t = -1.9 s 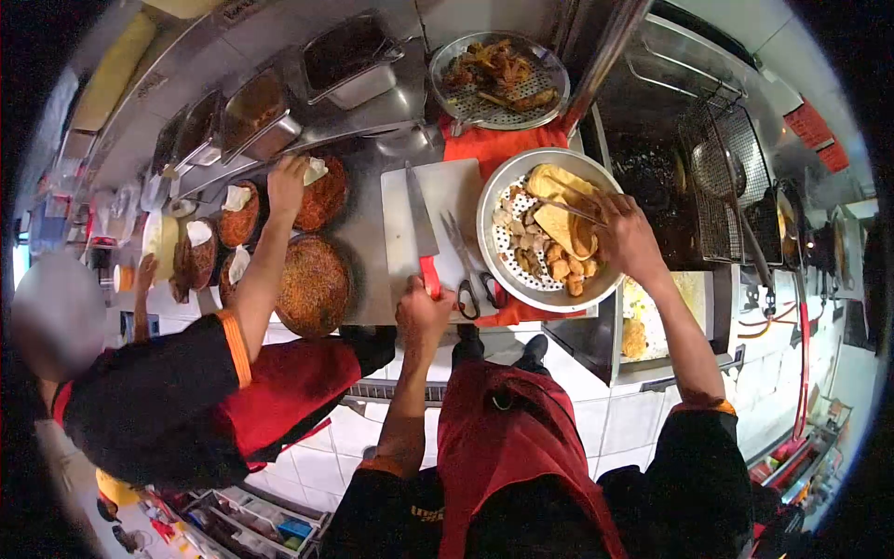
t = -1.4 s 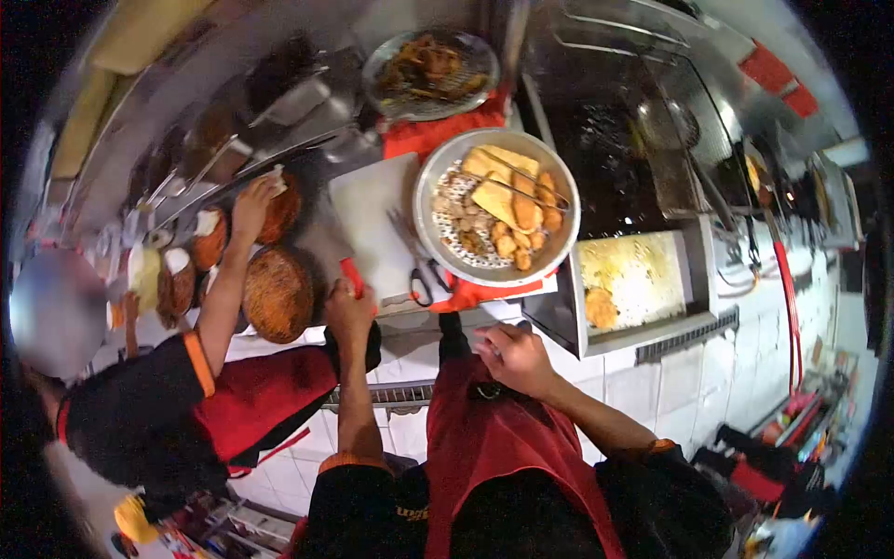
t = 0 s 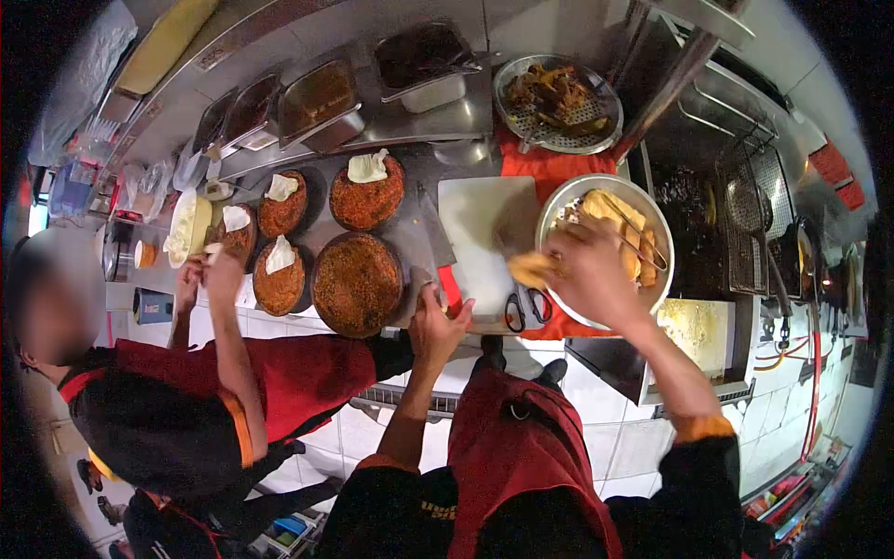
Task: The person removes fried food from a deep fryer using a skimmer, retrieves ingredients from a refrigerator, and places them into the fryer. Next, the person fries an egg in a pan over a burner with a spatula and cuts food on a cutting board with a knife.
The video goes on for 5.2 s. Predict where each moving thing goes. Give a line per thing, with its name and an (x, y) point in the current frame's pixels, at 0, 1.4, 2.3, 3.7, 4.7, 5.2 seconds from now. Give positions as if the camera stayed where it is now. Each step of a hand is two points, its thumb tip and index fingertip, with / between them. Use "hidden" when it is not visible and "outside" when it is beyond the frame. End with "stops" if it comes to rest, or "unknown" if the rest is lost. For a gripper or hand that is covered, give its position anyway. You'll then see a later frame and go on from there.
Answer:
round fried patty: (531, 268) (481, 238) stops
left hand: (468, 305)/(439, 289) (745, 442)/(748, 437) (797, 412)/(790, 411) unknown
right hand: (554, 275)/(551, 255) (759, 467)/(738, 469) (708, 538)/(699, 553) (848, 422)/(847, 422) unknown

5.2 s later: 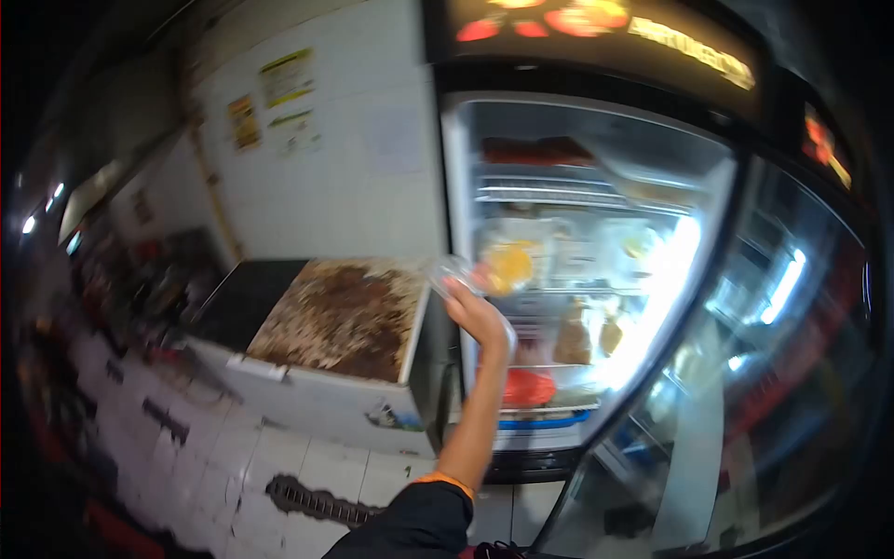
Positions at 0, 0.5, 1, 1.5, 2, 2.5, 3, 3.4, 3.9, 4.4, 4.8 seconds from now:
glass refrigerator door: (726, 377) (476, 426) hidden hidden hidden hidden hidden hidden hidden hidden hidden
clear plastic bag: (496, 268) (236, 448) (142, 385) (107, 353) (94, 328) (92, 305) (98, 289) (96, 294) (99, 294) (105, 276) (106, 267)
yellow food slab: (510, 266) (250, 460) (150, 393) (114, 357) (96, 332) (93, 307) (103, 293) (101, 301) (102, 300) (108, 280) (109, 269)
left hand: (443, 281)/(463, 273) (218, 415)/(230, 429) (139, 373)/(141, 376) (95, 357)/(97, 354) (92, 331)/(96, 332) (92, 308)/(95, 308) (97, 291)/(100, 290) (97, 297)/(100, 297) (98, 294)/(100, 292) (103, 279)/(106, 277) (105, 268)/(107, 267)
right hand: (678, 487)/(675, 483) (475, 390)/(485, 385) (232, 325)/(242, 321) (113, 352)/(114, 354) (93, 323)/(92, 321) (91, 299)/(92, 300) (99, 283)/(99, 285) (95, 291)/(95, 290) (106, 279)/(105, 280) (100, 277)/(101, 279) (95, 281)/(97, 282)

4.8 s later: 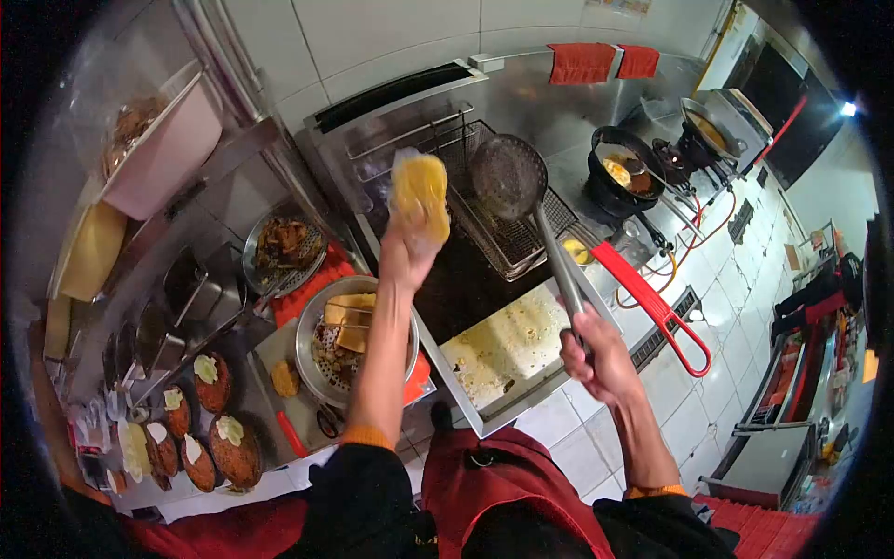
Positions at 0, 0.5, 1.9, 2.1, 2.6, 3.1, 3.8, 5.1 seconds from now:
clear plastic bag: (419, 196) (484, 158) (478, 149) (477, 145) (477, 148) (479, 137) (480, 237) (692, 351)
yellow food slab: (420, 197) (493, 161) (475, 154) (473, 152) (471, 166) (476, 170) (527, 202) (535, 192)
metal skimmer: (534, 210) (549, 327) (496, 339) (494, 337) (497, 340) (499, 340) (534, 342) (508, 227)
left hand: (406, 206)/(417, 185) (498, 157)/(496, 145) (486, 114)/(480, 115) (479, 100)/(474, 105) (476, 95)/(478, 98) (470, 84)/(473, 85) (416, 169)/(432, 187) (624, 264)/(629, 276)
right hand: (585, 312)/(563, 314) (565, 472)/(572, 464) (540, 425)/(557, 428) (541, 423)/(558, 428) (546, 411)/(561, 413) (549, 422)/(564, 425) (567, 413)/(569, 410) (524, 250)/(526, 251)

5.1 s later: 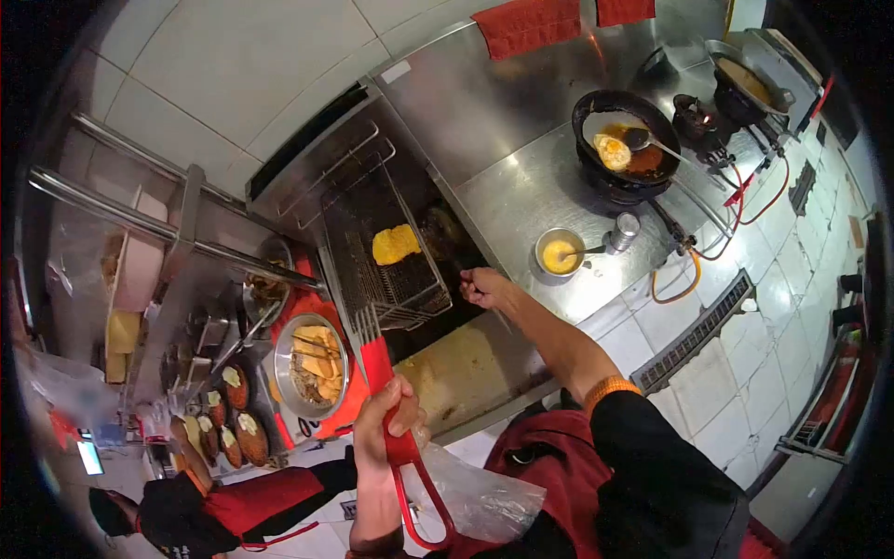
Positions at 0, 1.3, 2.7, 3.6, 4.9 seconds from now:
clear plastic bag: (475, 500) (429, 504) hidden hidden hidden
metal skimmer: (450, 249) (479, 385) stops
metal spatula: (664, 148) (664, 148) (648, 154) (649, 153) (635, 160)
left hand: (389, 379)/(403, 389) (381, 446)/(397, 446) (694, 232)/(691, 240) (724, 208)/(723, 221) (677, 243)/(674, 255)
right hand: (463, 275)/(463, 277) (547, 421)/(557, 422) (689, 157)/(690, 163) (675, 161)/(676, 166) (663, 173)/(664, 180)

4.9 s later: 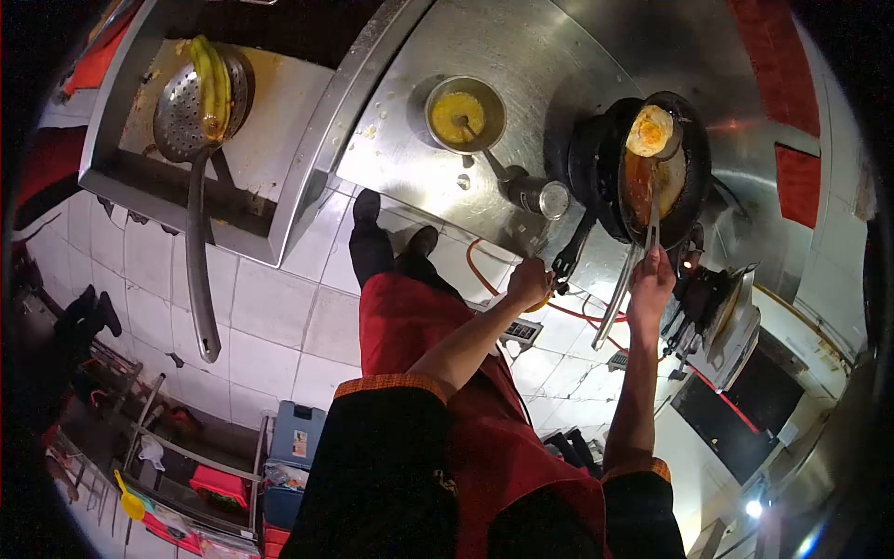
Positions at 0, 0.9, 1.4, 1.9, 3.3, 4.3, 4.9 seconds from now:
clear plastic bag: hidden (565, 367) (573, 383) (559, 373) (338, 496) (424, 399) (613, 340)
metal spatula: (655, 196) (672, 202) (684, 214) (694, 225) hidden hidden (775, 322)
fried egg: (650, 130) (673, 143) (692, 155) (718, 171) hidden hidden hidden
left hand: (555, 275)/(539, 276) (628, 314)/(617, 314) (627, 331)/(622, 330) (615, 324)/(604, 321) (344, 453)/(362, 448) (431, 327)/(435, 336) (624, 308)/(618, 307)
right hand: (656, 248)/(642, 247) (659, 253)/(658, 255) (668, 258)/(664, 262) (671, 262)/(666, 271) unknown

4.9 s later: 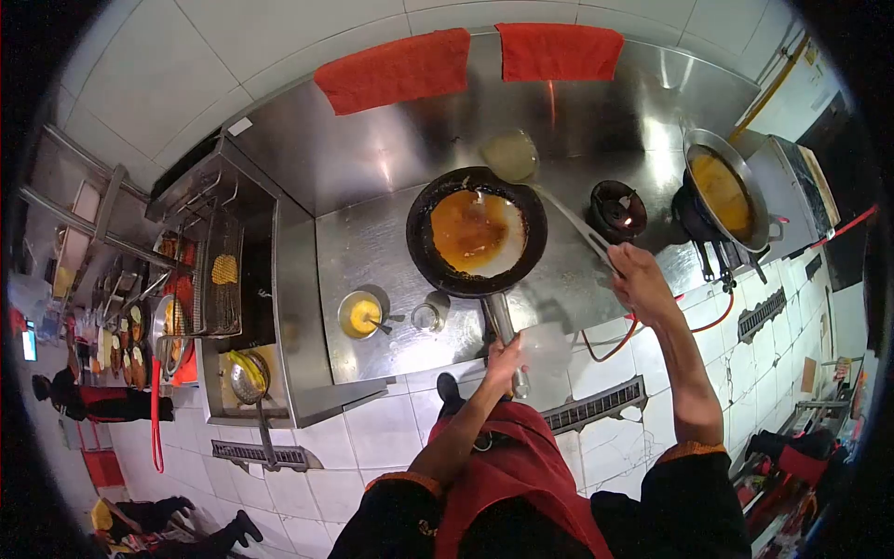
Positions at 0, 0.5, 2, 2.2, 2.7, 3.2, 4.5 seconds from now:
clear plastic bag: (542, 361) (497, 354) (422, 381) (427, 386) (471, 372) (469, 358) (458, 370)
metal spatula: (552, 200) (587, 238) (488, 265) (501, 233) (484, 217) (453, 224) (453, 224)
black frying pan: (476, 232) (436, 212) (355, 227) (365, 225) (430, 216) (423, 192) (416, 191)
left hand: (519, 333)/(518, 336) (473, 324)/(474, 327) (384, 348)/(388, 348) (391, 349)/(395, 348) (445, 337)/(450, 338) (440, 313)/(444, 313) (433, 318)/(427, 329)
right hand: (612, 248)/(617, 268) (630, 286)/(627, 299) (522, 283)/(529, 281) (539, 261)/(543, 264) (524, 270)/(535, 264) (534, 305)/(533, 302) (509, 352)/(514, 338)

